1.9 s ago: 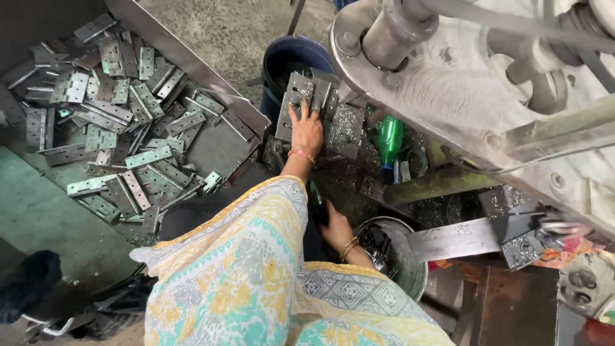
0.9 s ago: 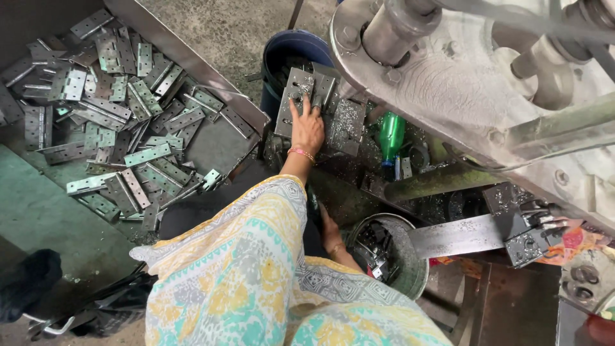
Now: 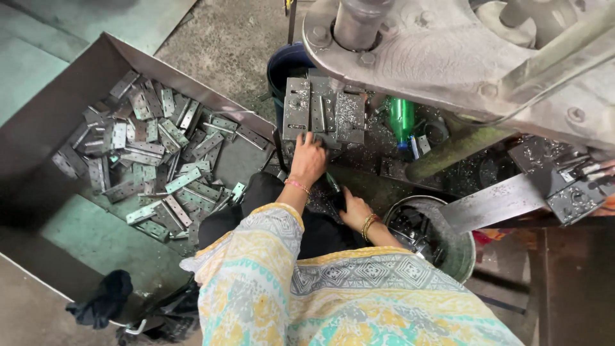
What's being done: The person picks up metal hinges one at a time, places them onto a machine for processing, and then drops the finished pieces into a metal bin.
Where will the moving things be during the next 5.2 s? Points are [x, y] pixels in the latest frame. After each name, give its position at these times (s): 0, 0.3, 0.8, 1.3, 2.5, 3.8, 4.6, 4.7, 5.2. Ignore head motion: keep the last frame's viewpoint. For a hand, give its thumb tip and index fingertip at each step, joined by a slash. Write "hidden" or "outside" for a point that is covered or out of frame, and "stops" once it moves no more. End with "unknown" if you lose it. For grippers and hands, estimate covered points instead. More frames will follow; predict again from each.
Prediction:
steel butt hinge: [322, 113] [321, 113] [325, 129] [321, 137] [327, 121] [326, 103] [325, 101] [325, 104] [323, 100]
left hand: [327, 153]/[319, 155] [325, 142]/[318, 134] [321, 156]/[320, 147] [319, 142]/[316, 136] [321, 146]/[320, 141] [322, 127]/[320, 125] stops
right hand: [343, 212]/[345, 184] [340, 214]/[345, 185] [343, 206]/[350, 179] [341, 194]/[350, 179] [342, 200]/[352, 180] [344, 210]/[348, 183] [348, 217]/[347, 196] [345, 218]/[346, 195] [346, 223]/[345, 196]

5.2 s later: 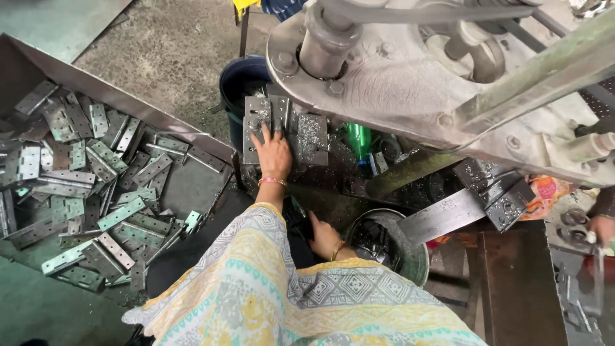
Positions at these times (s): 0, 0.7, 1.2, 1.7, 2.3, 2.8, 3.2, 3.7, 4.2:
steel butt hinge: [142, 230] [142, 230] [151, 217] [159, 207] [160, 221] [245, 140] [290, 141] [284, 130] [283, 124]
dark machine lever handle: [301, 217] [303, 208] [306, 204] [304, 204] [305, 205] [303, 201] [306, 207] [303, 206] [305, 212]
left hand: [282, 146]/[280, 140] [247, 137]/[239, 123] [164, 209]/[163, 196] [166, 218]/[141, 195] [150, 207]/[144, 199] [231, 132]/[225, 121] [280, 154]/[279, 146] [288, 163]/[286, 154] [285, 159]/[285, 156]
right hand: [312, 239]/[310, 212] [307, 229]/[308, 200] [308, 221]/[311, 193] [308, 223]/[311, 195] [309, 225]/[313, 196] [308, 223]/[311, 195] [311, 226]/[313, 197] [310, 224]/[313, 195] [311, 229]/[313, 202]

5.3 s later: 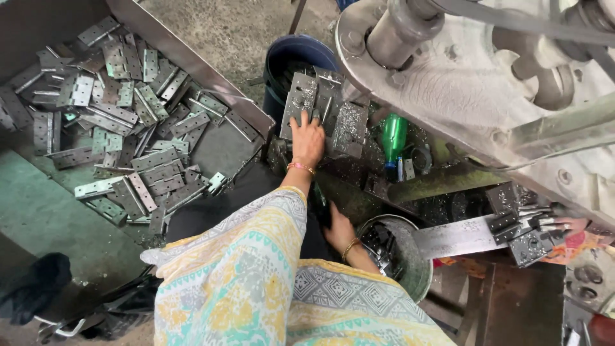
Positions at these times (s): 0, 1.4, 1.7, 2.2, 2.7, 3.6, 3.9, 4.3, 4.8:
steel butt hinge: [326, 109] [325, 101] [326, 101] [323, 123] [325, 133] [324, 130] [325, 125] [324, 121] [325, 118]
dark machine lever handle: [321, 207] [320, 208] [316, 212] [321, 196] [324, 196] [326, 190] [326, 190] [320, 205] [319, 206]
left hand: [319, 133]/[317, 131] [318, 128]/[318, 121] [319, 126]/[317, 120] [320, 151]/[311, 150] [314, 156]/[315, 148] [321, 150]/[318, 139] [317, 150]/[316, 143] [318, 149]/[316, 142] [319, 144]/[316, 140]
right hand: [325, 225]/[334, 198] [325, 231]/[329, 204] [323, 230]/[326, 205] [324, 218]/[332, 189] [323, 217]/[334, 190] [329, 163]/[330, 149] [330, 195]/[335, 177] [320, 226]/[330, 200] [321, 226]/[328, 201]

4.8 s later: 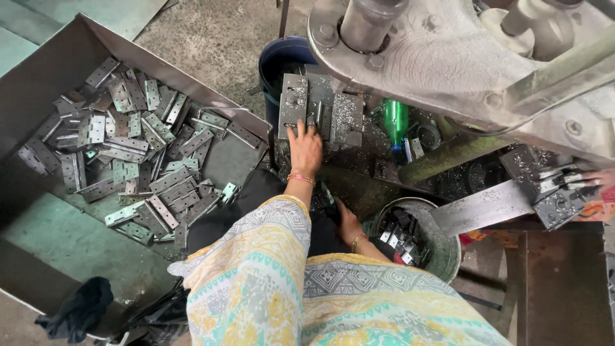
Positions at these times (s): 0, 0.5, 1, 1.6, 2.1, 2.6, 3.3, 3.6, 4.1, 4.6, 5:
steel butt hinge: [319, 115] [316, 111] [318, 110] [317, 105] [314, 101] [315, 99] [321, 90] stops
steel butt hinge: [157, 214] [157, 214] [157, 214] [157, 214] [157, 214] [157, 214] [156, 210] [155, 208] [182, 161] [330, 130] [325, 127]
dark machine lever handle: [329, 202] [328, 205] [330, 202] [329, 206] [329, 199] [328, 203] [336, 186] [336, 186] [332, 191] [334, 194] [334, 196]
left hand: [318, 142]/[314, 139] [316, 137]/[313, 135] [315, 135]/[313, 132] [314, 129]/[312, 125] [314, 132]/[310, 127] [314, 130]/[310, 124] [170, 201]/[155, 194] [168, 217]/[140, 212] [192, 171]/[171, 155] [311, 138]/[306, 118] [322, 154]/[318, 148]
right hand: [334, 221]/[336, 196] [332, 223]/[337, 197] [337, 221]/[340, 193] [337, 227]/[338, 197] [334, 214]/[336, 187] [335, 218]/[335, 196] [342, 204]/[342, 179] [341, 204]/[343, 179] [336, 212]/[340, 184] [340, 215]/[343, 186] [341, 216]/[343, 187]

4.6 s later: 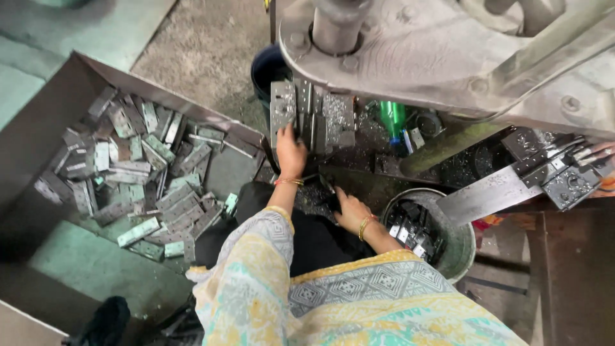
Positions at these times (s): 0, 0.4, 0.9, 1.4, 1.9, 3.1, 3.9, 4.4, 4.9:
steel butt hinge: [309, 132] [306, 130] [293, 122] [296, 119] [297, 116] [296, 111] [297, 134] [301, 148] [321, 155]
dark machine lever handle: [330, 194] [329, 196] [327, 207] [327, 207] [329, 204] [326, 203] [323, 200] [324, 202] [327, 205]
left hand: [299, 141]/[291, 121] [312, 156]/[308, 149] [307, 148]/[304, 140] [307, 139]/[305, 135] [306, 133]/[303, 132] [303, 136]/[301, 129] [309, 156]/[302, 157] [304, 165]/[303, 154] [304, 153]/[304, 146]
right hand: [337, 215]/[338, 185] [339, 215]/[339, 186] [335, 225]/[334, 196] [338, 227]/[335, 198] [340, 222]/[339, 193] [335, 221]/[335, 192] [331, 219]/[333, 190] [324, 213]/[331, 192] [339, 165]/[344, 148]

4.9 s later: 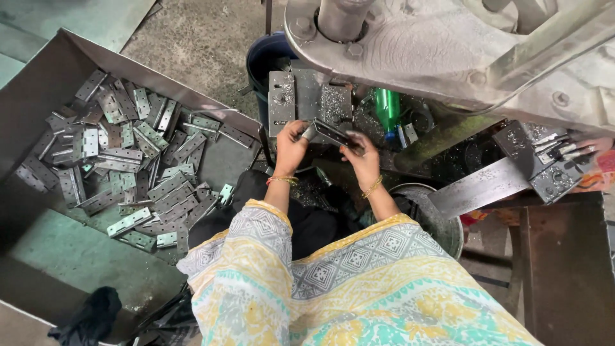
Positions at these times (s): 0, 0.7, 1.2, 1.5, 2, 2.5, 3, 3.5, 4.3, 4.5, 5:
steel butt hinge: [330, 134] [301, 113] [302, 113] [303, 111] [304, 109] [301, 105] [308, 109] [308, 104] [306, 106] [308, 105] [306, 101]
left hand: [309, 134]/[309, 128] [304, 139]/[301, 124] [302, 136]/[299, 128] [298, 136]/[298, 121] [302, 134]/[299, 134] [299, 130]/[297, 126] [306, 135]/[299, 136] [305, 130]/[300, 130] [306, 130]/[303, 129] [305, 129]/[303, 128] [303, 125]/[301, 124]
right hand: [343, 148]/[348, 131] [316, 143]/[309, 125] [330, 208]/[341, 179] [329, 208]/[339, 179] [330, 205]/[339, 175] [334, 211]/[340, 179] [339, 207]/[343, 174] [337, 223]/[338, 192] [339, 219]/[345, 187] [336, 220]/[342, 188] [336, 221]/[339, 186]

